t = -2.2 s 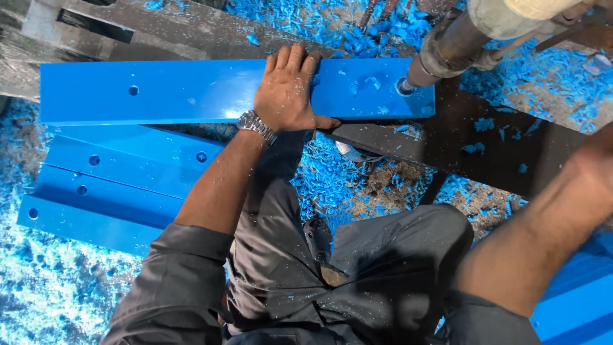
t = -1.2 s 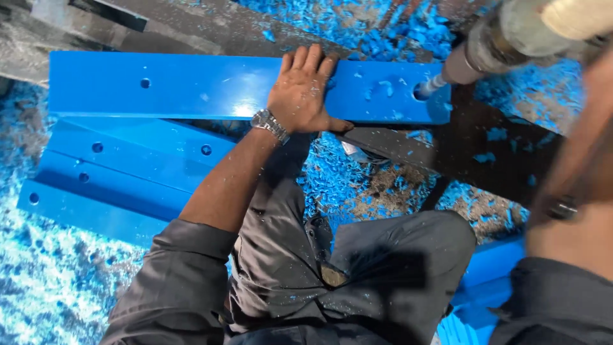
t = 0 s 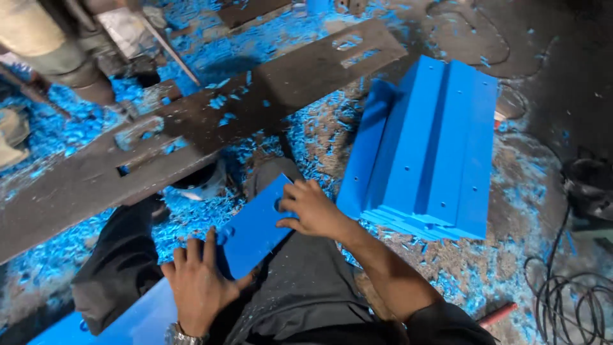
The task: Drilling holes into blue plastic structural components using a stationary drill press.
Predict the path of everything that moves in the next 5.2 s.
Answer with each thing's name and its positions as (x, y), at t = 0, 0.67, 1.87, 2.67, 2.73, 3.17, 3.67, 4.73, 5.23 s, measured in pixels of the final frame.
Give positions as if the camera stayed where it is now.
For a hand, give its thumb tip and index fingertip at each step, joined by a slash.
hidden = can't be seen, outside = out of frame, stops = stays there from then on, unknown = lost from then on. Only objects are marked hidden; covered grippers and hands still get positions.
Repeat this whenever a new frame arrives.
long blue plastic bar with holes: (168, 299) (155, 310) (172, 301) (172, 303) (172, 304) (176, 304) (180, 305) (192, 315) outside
left hand: (251, 276)/(210, 227) (273, 269)/(243, 218) (279, 267)/(241, 215) (281, 268)/(241, 217) (281, 267)/(242, 217) (280, 265)/(242, 218) (281, 269)/(245, 221) (345, 326)/(336, 302) outside
right hand: (279, 227)/(284, 211) (317, 220)/(320, 213) (337, 208)/(336, 198) (332, 210)/(326, 204) (334, 211)/(327, 205) (334, 206)/(329, 200) (303, 217)/(302, 215) (229, 277)/(229, 252) (142, 334)/(162, 289)

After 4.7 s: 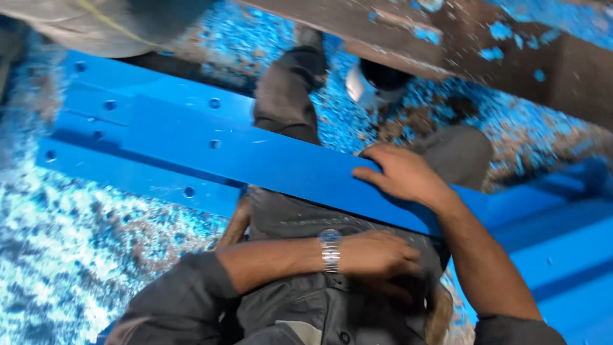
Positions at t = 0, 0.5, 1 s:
long blue plastic bar with holes: (302, 171) (253, 149) (380, 157)
left hand: (401, 296)/(406, 273) (254, 238)/(254, 214) (368, 216)/(328, 161)
right hand: (356, 174)/(365, 156) (288, 150)/(315, 133) (496, 109)/(571, 71)

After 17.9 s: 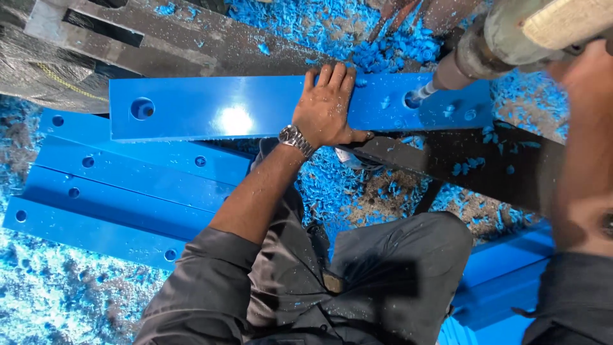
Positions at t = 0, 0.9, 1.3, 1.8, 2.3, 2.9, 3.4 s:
long blue plastic bar with holes: (297, 105) (300, 217) (311, 235) stops
left hand: (365, 136)/(348, 67) (358, 260)/(364, 197) (368, 277)/(377, 219) stops
right hand: (587, 1)/(540, 5) (441, 239)/(445, 230) (438, 266)/(443, 258) (432, 258)/(440, 260) (437, 236)/(442, 229) (433, 262)/(438, 250) (441, 255)/(435, 242)

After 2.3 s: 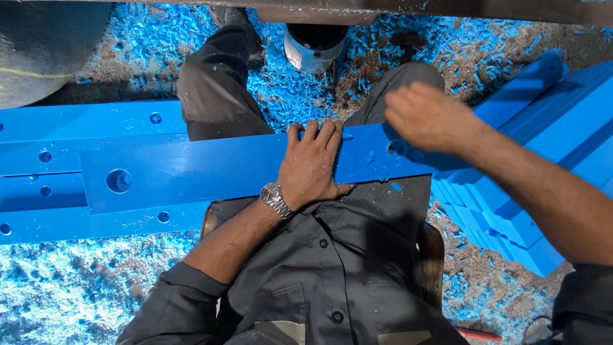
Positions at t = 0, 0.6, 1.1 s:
right hand: (400, 126)/(402, 116) (402, 154)/(404, 139) (411, 145)/(402, 134)

